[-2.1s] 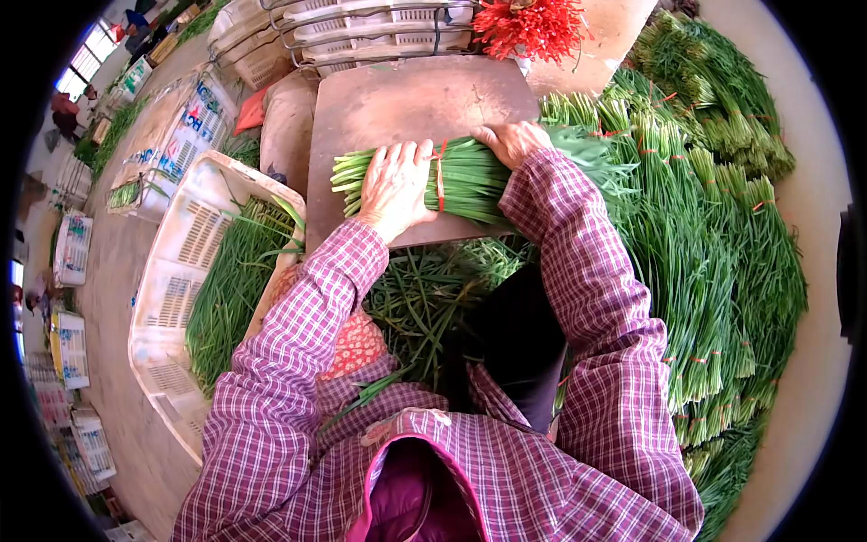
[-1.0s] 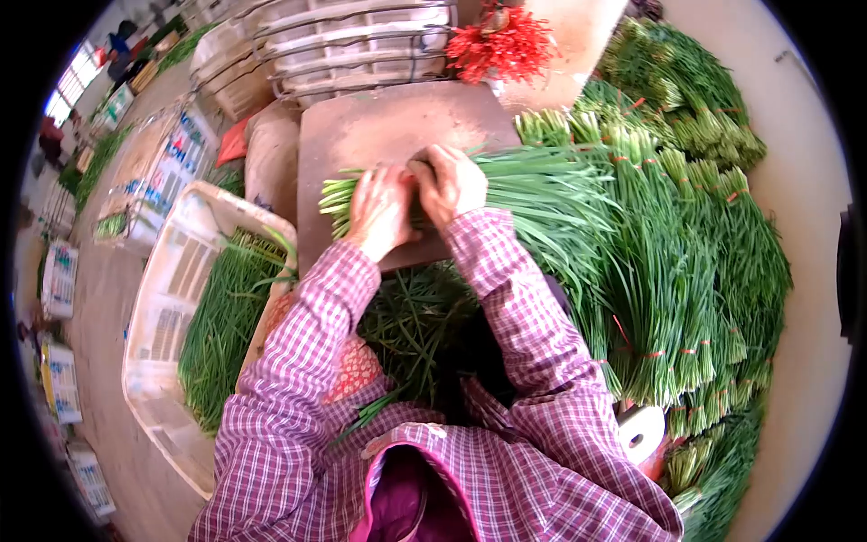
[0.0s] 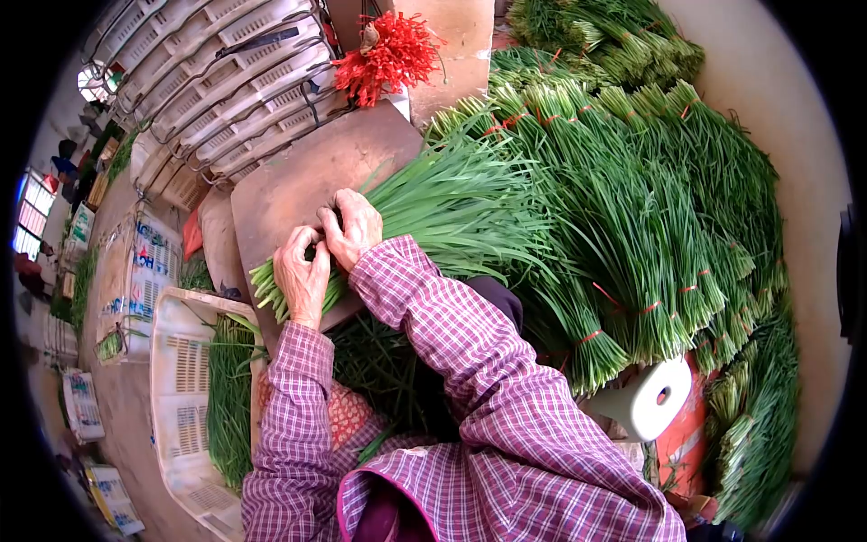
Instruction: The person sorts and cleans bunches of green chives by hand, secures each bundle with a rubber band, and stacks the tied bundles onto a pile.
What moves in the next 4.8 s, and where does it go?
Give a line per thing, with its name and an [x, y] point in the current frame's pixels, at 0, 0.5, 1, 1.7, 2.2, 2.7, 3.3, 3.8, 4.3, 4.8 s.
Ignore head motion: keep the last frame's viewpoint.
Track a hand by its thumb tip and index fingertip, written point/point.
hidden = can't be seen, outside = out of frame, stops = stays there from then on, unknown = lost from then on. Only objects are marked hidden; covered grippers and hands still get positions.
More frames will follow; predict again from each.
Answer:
bundle of green chives with red tie: [387, 225] [381, 225] [383, 239] [385, 243] [333, 231] [207, 303] [171, 349] [138, 391] [151, 418] [151, 424]
left hand: [323, 241]/[319, 239] [358, 300]/[317, 221] [342, 264]/[321, 235] [355, 283]/[329, 217] [342, 295]/[342, 265] [215, 364]/[241, 300] [187, 371]/[196, 328] [136, 430]/[135, 376] [149, 444]/[136, 376] [151, 446]/[141, 390]
right hand: [323, 214]/[335, 213] [316, 230]/[319, 233] [321, 255]/[324, 253] [363, 311]/[361, 311] [362, 280]/[360, 244] [239, 325]/[267, 259] [307, 375]/[307, 368] [363, 383]/[364, 360] [311, 441]/[305, 438] [270, 365]/[266, 365]

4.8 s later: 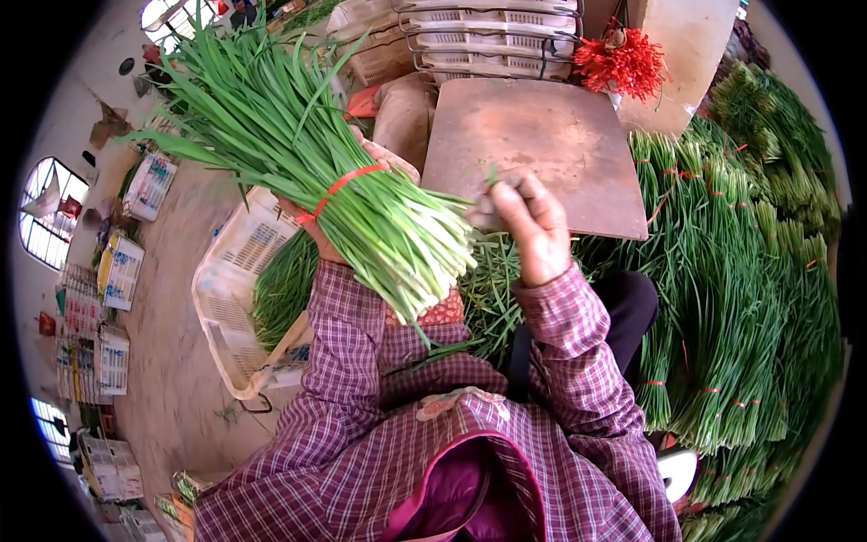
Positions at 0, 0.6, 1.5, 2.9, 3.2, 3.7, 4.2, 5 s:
bundle of green chives with red tie: [309, 165] [322, 152] [295, 141] [462, 120] [444, 118] [387, 123] [335, 129] [336, 132]
left hand: [283, 185]/[333, 130] [296, 162]/[331, 141] [298, 169]/[335, 142] [486, 145]/[489, 143] [480, 151]/[471, 131] [447, 141]/[411, 113] [374, 130]/[351, 114] [357, 132]/[354, 120]
right hand: [498, 187]/[486, 188] [467, 257]/[482, 244] [386, 291]/[447, 169] [566, 265]/[623, 197] [469, 273]/[552, 184] [498, 238]/[528, 216] [518, 257]/[529, 258] [466, 234]/[477, 231]

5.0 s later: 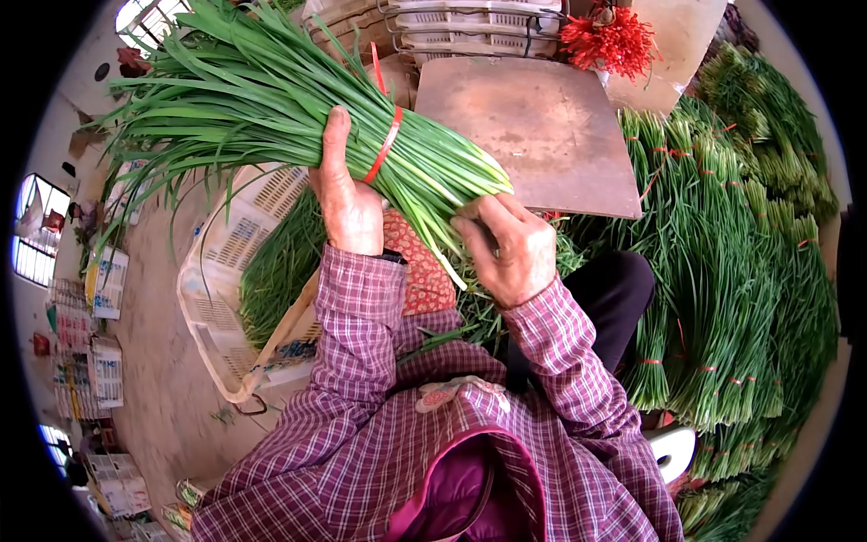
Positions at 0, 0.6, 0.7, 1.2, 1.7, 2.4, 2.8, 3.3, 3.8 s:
bundle of green chives with red tie: [312, 119] [257, 149] [265, 147] [321, 120] [470, 87] [702, 329] [695, 323] [694, 319] [695, 309]
left hand: [334, 118]/[332, 104] [240, 151]/[280, 124] [243, 148]/[283, 123] [325, 123]/[338, 110] [468, 113]/[452, 94] [717, 227]/[682, 200] [676, 222]/[661, 206] [631, 233]/[611, 191] [522, 198]/[518, 187]
right hand: [462, 225]/[473, 221] [607, 286]/[611, 275] [577, 270]/[599, 231] [420, 226]/[450, 107] [512, 247]/[591, 146] [663, 374]/[701, 353] [655, 374]/[698, 355] [657, 354]/[691, 327] [681, 225]/[683, 226]

